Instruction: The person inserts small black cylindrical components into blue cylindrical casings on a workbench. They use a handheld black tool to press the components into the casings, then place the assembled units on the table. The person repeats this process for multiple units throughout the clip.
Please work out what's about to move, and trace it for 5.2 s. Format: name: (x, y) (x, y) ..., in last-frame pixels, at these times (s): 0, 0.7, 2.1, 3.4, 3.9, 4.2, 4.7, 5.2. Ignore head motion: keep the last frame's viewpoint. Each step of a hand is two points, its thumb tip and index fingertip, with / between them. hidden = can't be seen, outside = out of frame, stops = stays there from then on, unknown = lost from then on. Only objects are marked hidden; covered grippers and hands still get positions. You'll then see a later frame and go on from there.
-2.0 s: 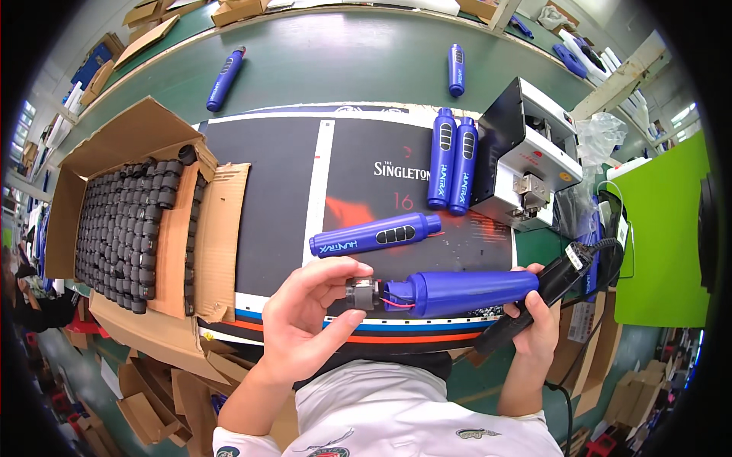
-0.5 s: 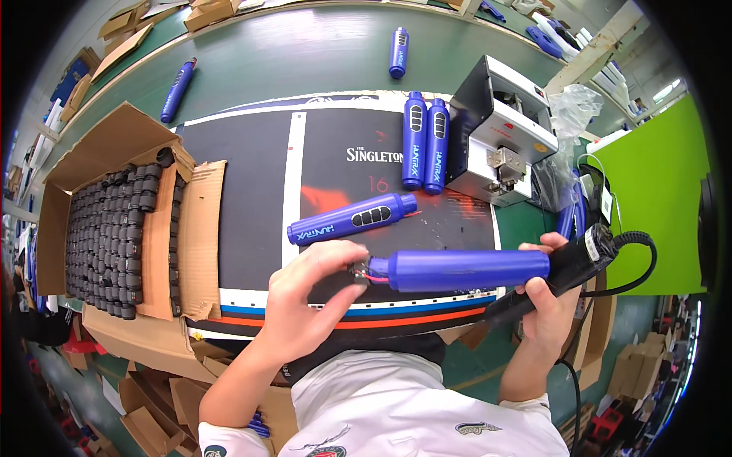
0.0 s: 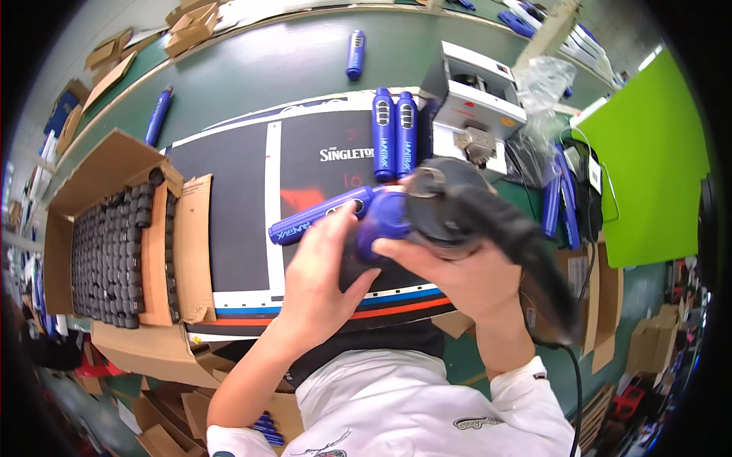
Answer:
black electric screwdriver: (444, 211) (550, 199) (496, 229) (587, 137) (556, 95) (563, 155) (533, 190) (494, 205)
blue cylindrical casing: (384, 223) (313, 234) (181, 104) stops
blue cylindrical casing: (356, 55) (356, 55) (356, 55) (384, 244) (383, 247) (382, 249) (381, 250) (373, 255)
left hand: (372, 272)/(356, 202) (388, 230)/(386, 200) (317, 61)/(297, 47) (377, 268)/(383, 238) (379, 267)/(385, 238) (376, 275)/(386, 238) (371, 268)/(390, 239) (376, 269)/(392, 239)
right hand: (388, 246)/(418, 180) (511, 193)/(517, 162) (509, 211)/(498, 203) (621, 126)/(593, 101) (576, 67)/(550, 53) (619, 127)/(583, 106) (595, 202)/(556, 160) (495, 274)/(493, 205)

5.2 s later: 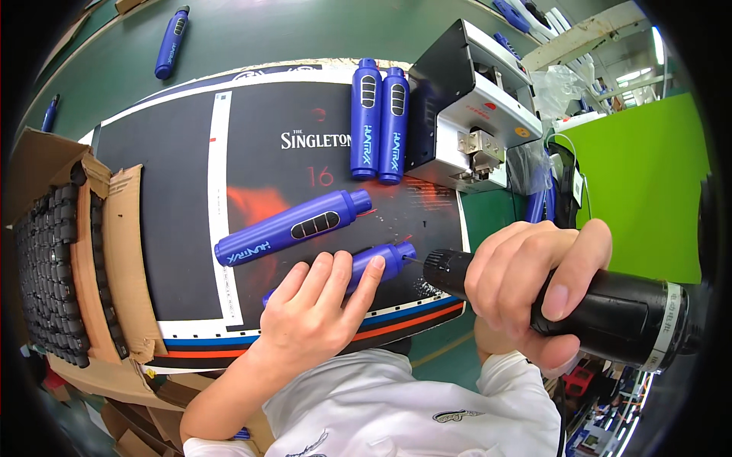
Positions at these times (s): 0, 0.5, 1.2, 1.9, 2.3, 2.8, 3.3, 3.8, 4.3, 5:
black electric screwdriver: (560, 299) (558, 321) (465, 296) (517, 297) (512, 297) (451, 302) (463, 288) (495, 290) (493, 290) (510, 296)
blue cylindrical casing: (349, 273) (348, 279) (366, 314) (452, 246) (434, 260) (384, 254) (394, 246) (410, 268) (403, 282) (418, 299)
small black cylindrical component: hidden hidden hidden hidden hidden hidden (84, 275) (250, 346) (283, 338) (313, 334)
left hand: (351, 289)/(374, 257) (356, 299)/(386, 266) (388, 358)/(381, 264) (430, 300)/(422, 244) (399, 306)/(394, 254) (114, 275)/(95, 242) (83, 287)/(73, 248) (249, 349)/(244, 280) (289, 345)/(265, 310) (308, 338)/(309, 299)
right hand: (549, 385)/(559, 297) (504, 399)/(522, 335) (444, 310)/(421, 263) (494, 304)/(509, 271) (482, 310)/(503, 272) (444, 302)/(451, 256) (458, 288)/(467, 245) (477, 297)/(489, 260) (473, 301)/(484, 265) (488, 311)/(500, 269)

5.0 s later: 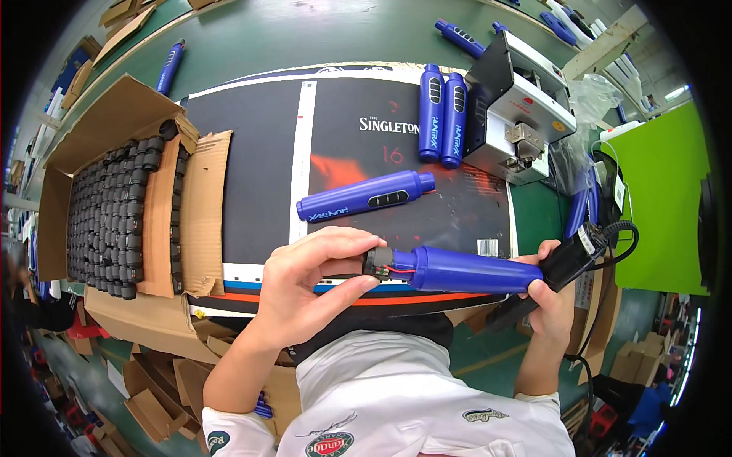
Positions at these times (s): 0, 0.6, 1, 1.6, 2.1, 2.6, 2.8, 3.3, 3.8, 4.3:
black electric screwdriver: (549, 278) (582, 279) (558, 215) (586, 208) (562, 216) (568, 233) (547, 236) (527, 242) stops
blue cylindrical casing: (467, 272) (488, 264) (464, 220) (495, 231) (555, 251) (622, 273) (656, 215) (390, 8) outside outside
blue cylindrical casing: (460, 39) (460, 39) (460, 39) (460, 39) (460, 39) (460, 39) (460, 39) (460, 39) (452, 25) (509, 42)
small black cylindrical component: (377, 262) (400, 264) (407, 247) (484, 259) (553, 269) (614, 300) (651, 259) outside (298, 6) (298, 6)
left hand: (368, 281)/(376, 240) (390, 275)/(393, 242) (403, 248)/(398, 227) (436, 208)/(442, 188) (448, 216)/(450, 176) (441, 169)/(427, 133) (429, 107)/(403, 92) (301, 43)/(324, 29) (409, 28)/(374, 20) (413, 97)/(395, 45)
right hand: (528, 288)/(541, 254) (563, 278)/(583, 242) (479, 229)/(519, 179) (545, 198)/(553, 169) (565, 145)/(559, 162) (584, 206)/(574, 196) (572, 211)/(561, 201) (550, 223)/(538, 212) (547, 225)/(534, 216) (556, 223)/(540, 212)

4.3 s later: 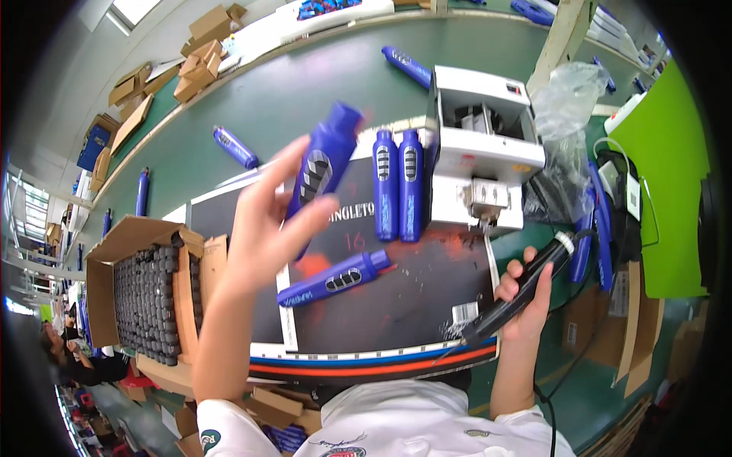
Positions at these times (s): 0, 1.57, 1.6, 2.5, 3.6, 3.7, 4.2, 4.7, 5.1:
black electric screwdriver: (520, 288) (574, 181) (572, 187) (595, 175) (569, 205) (573, 241) (489, 337) (444, 381) (428, 390)
blue cylindrical casing: (320, 177) (371, 323) (369, 324) (370, 323) (369, 322) (370, 322) stops
left hand: (332, 203)/(313, 146) (382, 335)/(390, 308) (383, 335)/(390, 308) (384, 335)/(389, 308) (384, 333)/(389, 307) (386, 334)/(391, 307) (379, 333)/(392, 308) (389, 334)/(393, 310) (382, 332)/(391, 309)
right hand: (550, 264)/(530, 255) (596, 99)/(571, 114) (612, 118)/(581, 126) (639, 120)/(614, 113) (614, 150)/(583, 156) (648, 200)/(608, 189) (550, 397)/(528, 324) (427, 455)/(454, 392) (402, 455)/(412, 407)

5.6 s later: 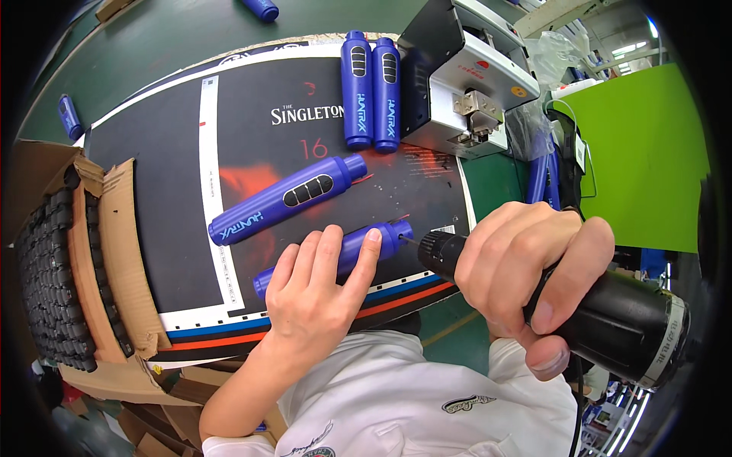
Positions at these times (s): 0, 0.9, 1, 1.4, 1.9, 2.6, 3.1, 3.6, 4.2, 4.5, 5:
black electric screwdriver: (551, 297) (419, 261) (431, 251) (458, 241) (489, 243) (514, 252) (531, 264) (565, 274) (434, 218) (556, 221) (523, 207)
blue cylindrical casing: (340, 257) (329, 202) (338, 186) (377, 185) (395, 228) (416, 246) (420, 258) (406, 263) (305, 262) (275, 270) (271, 268)
small black cylindrical component: hidden hidden hidden (74, 219) (232, 312) (271, 319) (278, 338) (286, 302) hidden hidden hidden
left hand: (355, 268)/(374, 233) (260, 289)/(220, 213) (96, 184)/(84, 162) (102, 231)/(85, 190) (260, 311)/(238, 243) (286, 320)/(266, 269) (289, 331)/(273, 285) (303, 297)/(294, 268) (353, 255)/(342, 213) (329, 247)/(337, 217) (328, 237)/(323, 212)
right hand: (517, 392)/(548, 315) (416, 244)/(397, 211) (431, 230)/(414, 198) (462, 220)/(447, 191) (485, 238)/(476, 199) (505, 262)/(509, 212) (505, 280)/(525, 229) (494, 287)/(537, 214) (355, 307)/(366, 195) (530, 216)/(513, 133) (548, 172)/(530, 134)

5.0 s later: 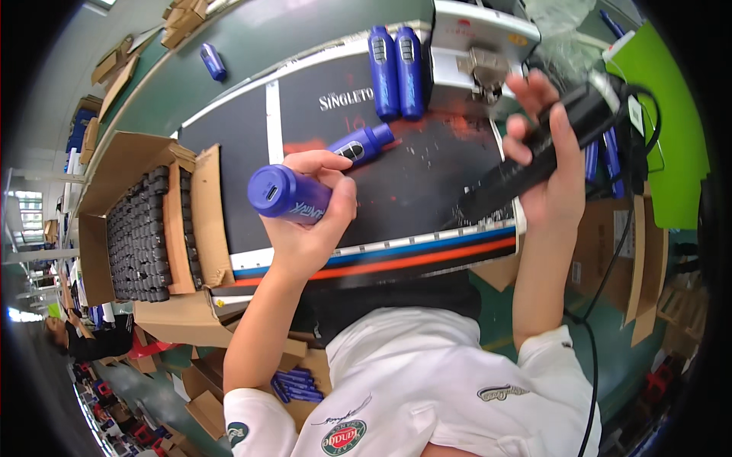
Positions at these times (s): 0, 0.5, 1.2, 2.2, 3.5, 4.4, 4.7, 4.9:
black electric screwdriver: (540, 154) (510, 184) (511, 181) (621, 142) (590, 31) (580, 50) (546, 104) (538, 116)
blue cylindrical casing: (292, 197) (276, 39) (200, 86) stops
blue cylindrical casing: (213, 62) (213, 62) (226, 51) (369, 199) (370, 200) (364, 199) (355, 204) (343, 197)
small black cylindrical component: hidden (261, 12) hidden (192, 68) stops
left hand: (348, 184)/(339, 163) (264, 52)/(286, 29) (231, 73)/(227, 51) (364, 225)/(367, 186) (365, 226)/(365, 186) (366, 225)/(366, 186) (370, 230)/(372, 188) (366, 232)/(355, 189)
right hand: (555, 111)/(530, 78) (535, 152)/(510, 134) (531, 155)/(510, 139) (676, 142)/(653, 89) unknown

